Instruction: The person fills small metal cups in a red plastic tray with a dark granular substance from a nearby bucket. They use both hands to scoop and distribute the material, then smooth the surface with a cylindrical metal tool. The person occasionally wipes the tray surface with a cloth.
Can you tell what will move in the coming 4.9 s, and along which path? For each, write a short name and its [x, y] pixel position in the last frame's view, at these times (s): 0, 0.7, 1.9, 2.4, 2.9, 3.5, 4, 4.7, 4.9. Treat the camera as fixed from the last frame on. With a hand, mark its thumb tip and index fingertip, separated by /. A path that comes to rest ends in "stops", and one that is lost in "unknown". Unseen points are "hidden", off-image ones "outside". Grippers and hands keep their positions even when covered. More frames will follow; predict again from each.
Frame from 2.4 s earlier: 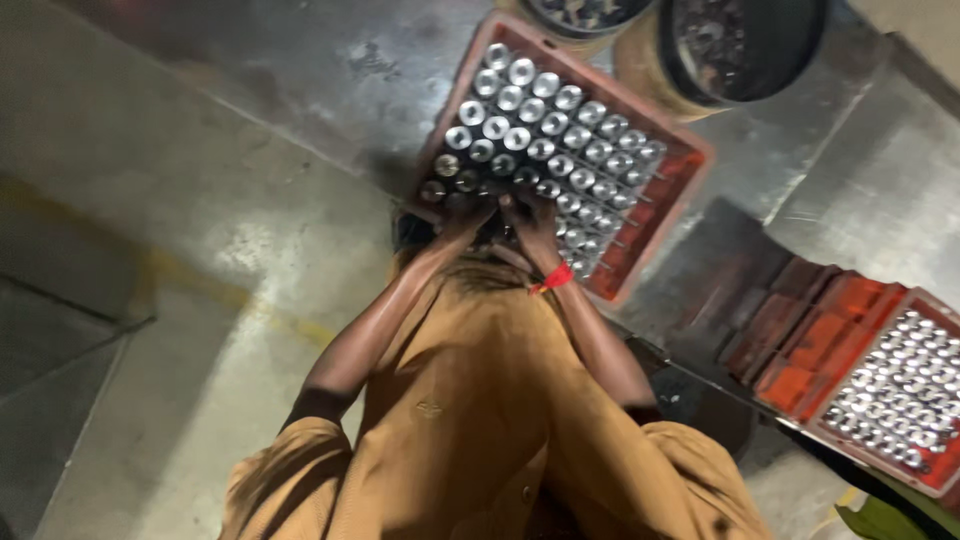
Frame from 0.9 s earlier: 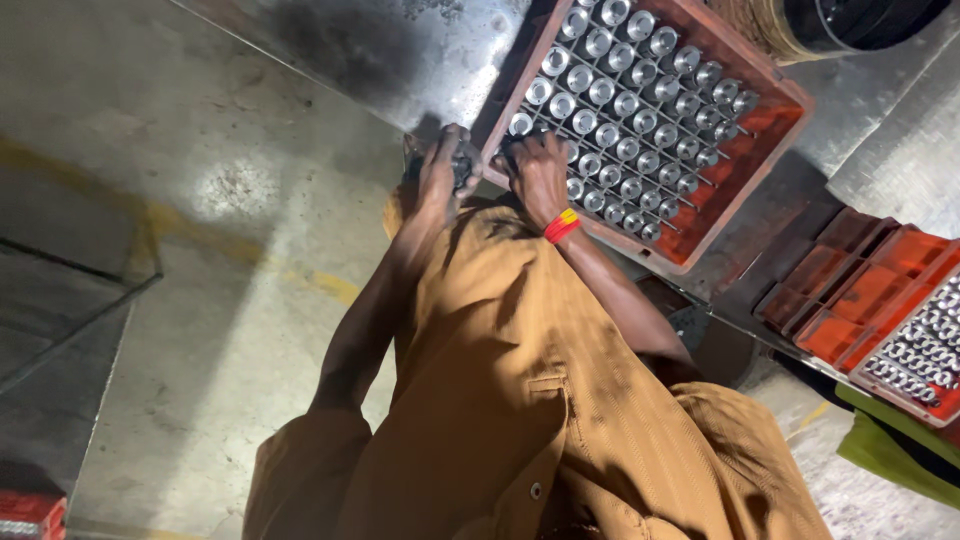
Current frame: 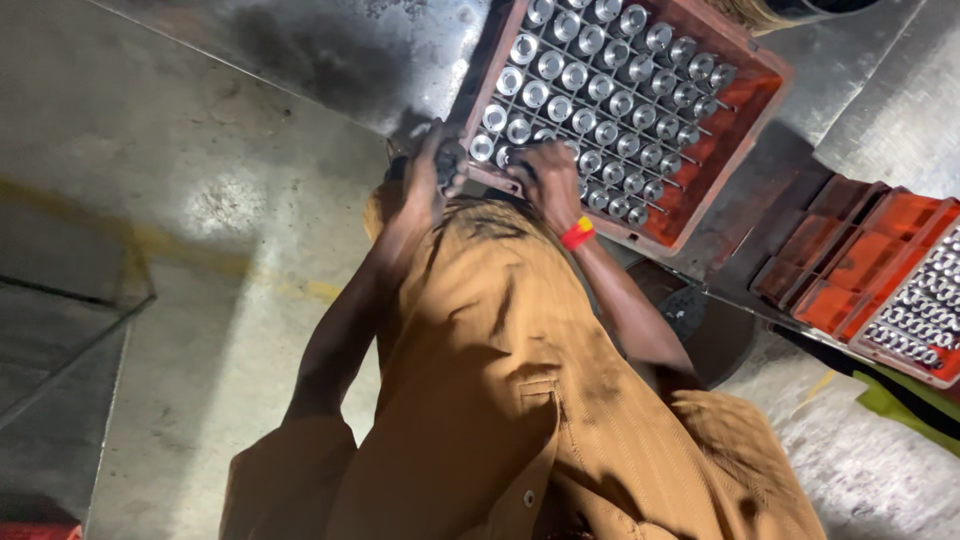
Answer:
pale cylindrical bottle: hidden hidden hidden outside [665, 94] outside outside outside outside
left hand: [442, 126]/[463, 135] [460, 126]/[475, 127] [511, 35]/[461, 25] [508, 25]/[470, 33] [508, 16]/[480, 39] [507, 65]/[476, 25] stops
right hand: [511, 167]/[518, 157] [544, 146]/[534, 134] unknown

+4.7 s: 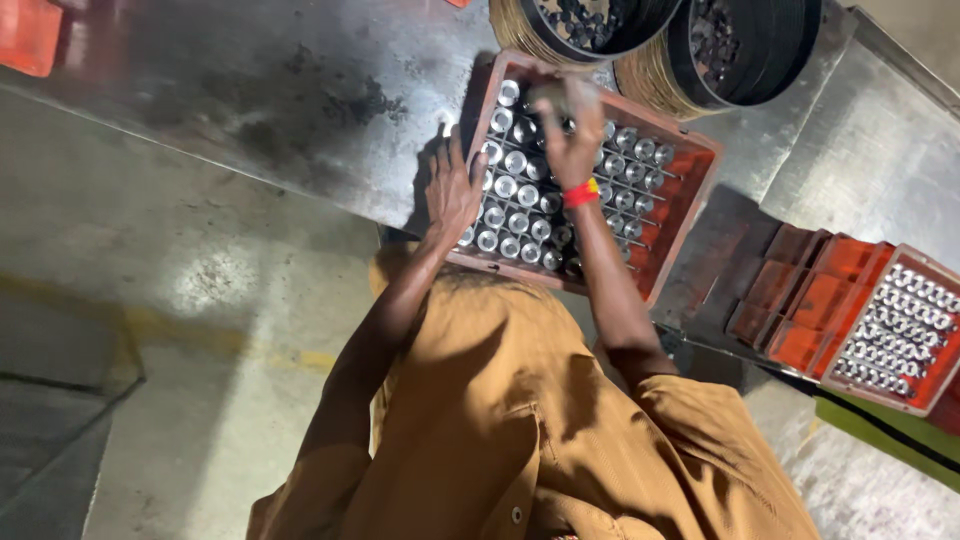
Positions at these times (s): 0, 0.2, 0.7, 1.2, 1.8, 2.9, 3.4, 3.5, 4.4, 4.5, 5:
pale cylindrical bottle: [559, 99] [561, 100] [547, 107] [551, 130] [553, 157] [511, 181] [515, 148] [544, 148] [497, 234] [489, 230] [502, 208]
left hand: [485, 158]/[453, 127] [484, 154]/[455, 127] [481, 154]/[456, 128] [473, 149]/[458, 149] [476, 136]/[454, 131] [475, 140]/[462, 139] [476, 136]/[458, 130] [476, 135]/[459, 129] [481, 128]/[461, 122] [482, 128]/[464, 123] [479, 129]/[471, 123]
right hand: [552, 99]/[581, 65] [542, 102]/[572, 68] [530, 115]/[555, 85] [537, 131]/[567, 99] [531, 159]/[559, 131] [500, 186]/[519, 158] [505, 147]/[525, 119] [517, 145]/[542, 117] [486, 242]/[501, 221] [477, 246]/[486, 226] [489, 213]/[508, 190]

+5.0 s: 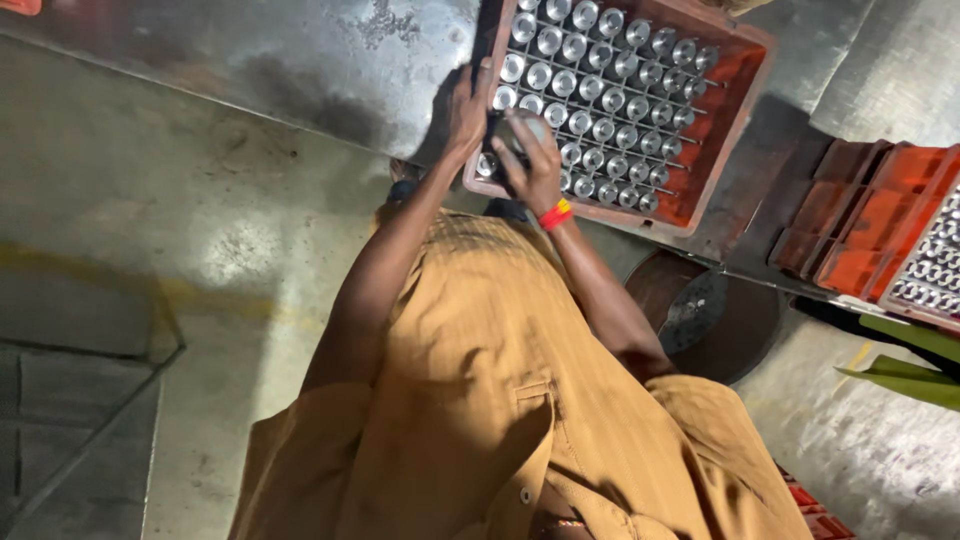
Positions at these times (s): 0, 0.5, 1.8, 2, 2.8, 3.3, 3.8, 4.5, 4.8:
pale cylindrical bottle: [523, 133] [543, 144] [600, 152] [576, 187] [587, 79] [635, 57] [630, 38] [631, 15] [649, 29]
left hand: [493, 46]/[483, 45] [488, 48]/[479, 47] [473, 106]/[461, 87] [468, 123]/[446, 94] [466, 116]/[440, 91] [469, 123]/[443, 95] [468, 122]/[447, 93] [464, 122]/[443, 96] [461, 121]/[438, 94]
right hand: [509, 141]/[528, 111] [522, 156]/[538, 134] [577, 163]/[601, 140] [563, 192]/[573, 173] [573, 90]/[600, 56] [606, 67]/[645, 31] [599, 42]/[636, 4] [615, 15]/outside [648, 21]/outside

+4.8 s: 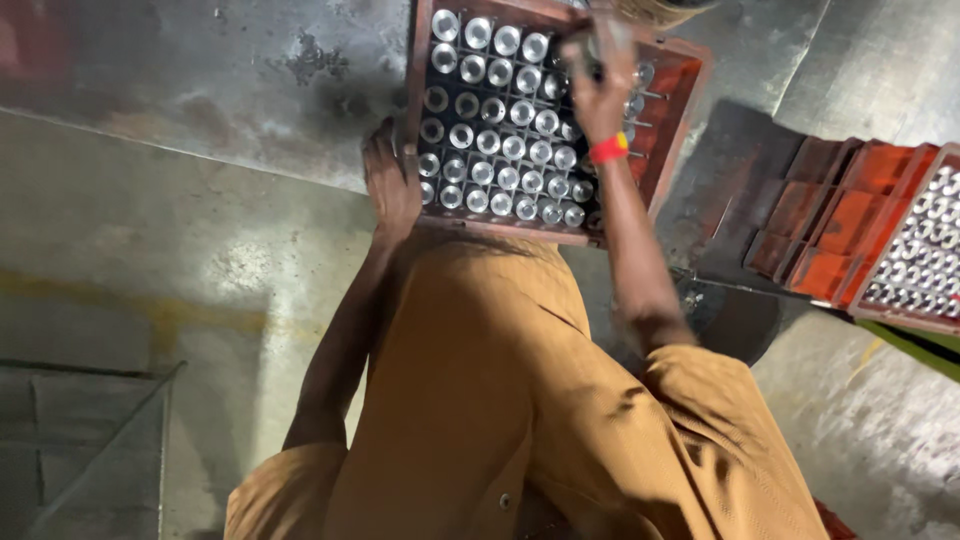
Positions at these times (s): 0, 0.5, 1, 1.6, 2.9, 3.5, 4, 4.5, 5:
pale cylindrical bottle: [591, 44] [640, 50] [626, 83] [597, 144] [555, 220] [596, 205] [609, 203] [603, 181] [635, 144]
left hand: [411, 144]/[388, 118] [406, 144]/[384, 118] [403, 143]/[379, 118] [398, 143]/[378, 119] [401, 147]/[386, 122] [387, 142]/[367, 118] [378, 141]/[351, 119] [366, 142]/[338, 120] [367, 144]/[337, 123]
right hand: [590, 35]/outside [616, 53]/[658, 21] [598, 93]/[636, 64] [574, 155]/[595, 131] [535, 227]/[552, 213] [573, 214]/[600, 195] [600, 213]/[619, 195] [592, 202]/[612, 180] [605, 160]/[627, 146]

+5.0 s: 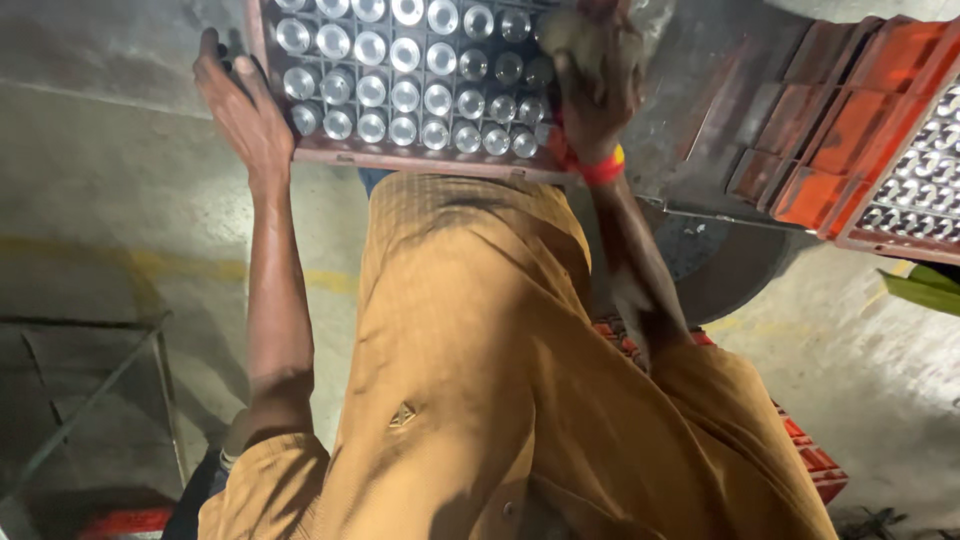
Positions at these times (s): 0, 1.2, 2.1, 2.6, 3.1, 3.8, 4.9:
pale cylindrical bottle: [582, 37] outside outside outside outside [486, 87] [594, 116]
left hand: [243, 57]/[212, 33] [252, 48]/[222, 25] [256, 49]/[227, 25] [260, 51]/[234, 27] [273, 58]/[254, 31] [300, 69]/[276, 35] [261, 65]/[230, 38]
right hand: [548, 63]/[573, 41] outside outside outside outside [466, 101]/[488, 67] [568, 119]/[609, 90]

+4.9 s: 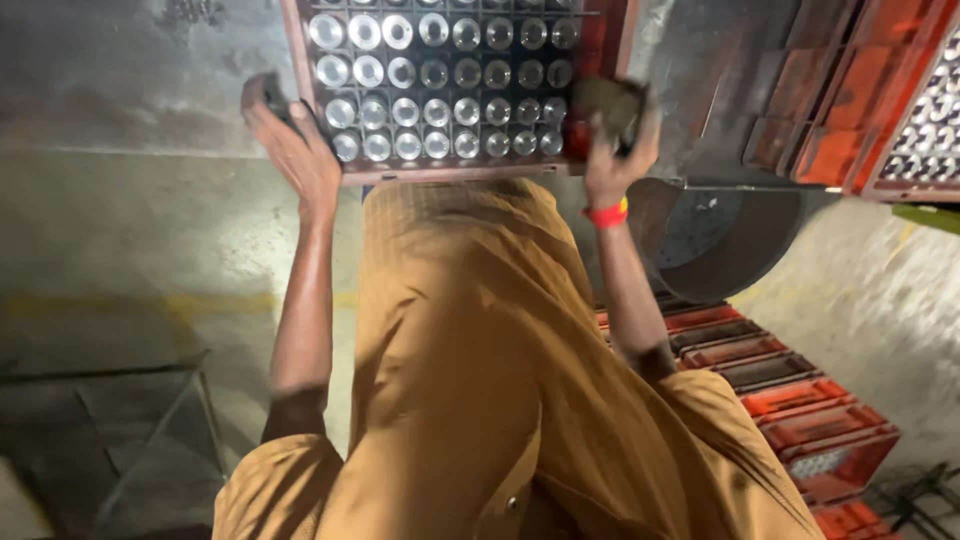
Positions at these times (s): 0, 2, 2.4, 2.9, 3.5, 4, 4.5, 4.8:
pale cylindrical bottle: [609, 106] hidden outside stops
left hand: [296, 100]/[264, 79] [338, 83]/[324, 68] outside outside outside outside outside outside

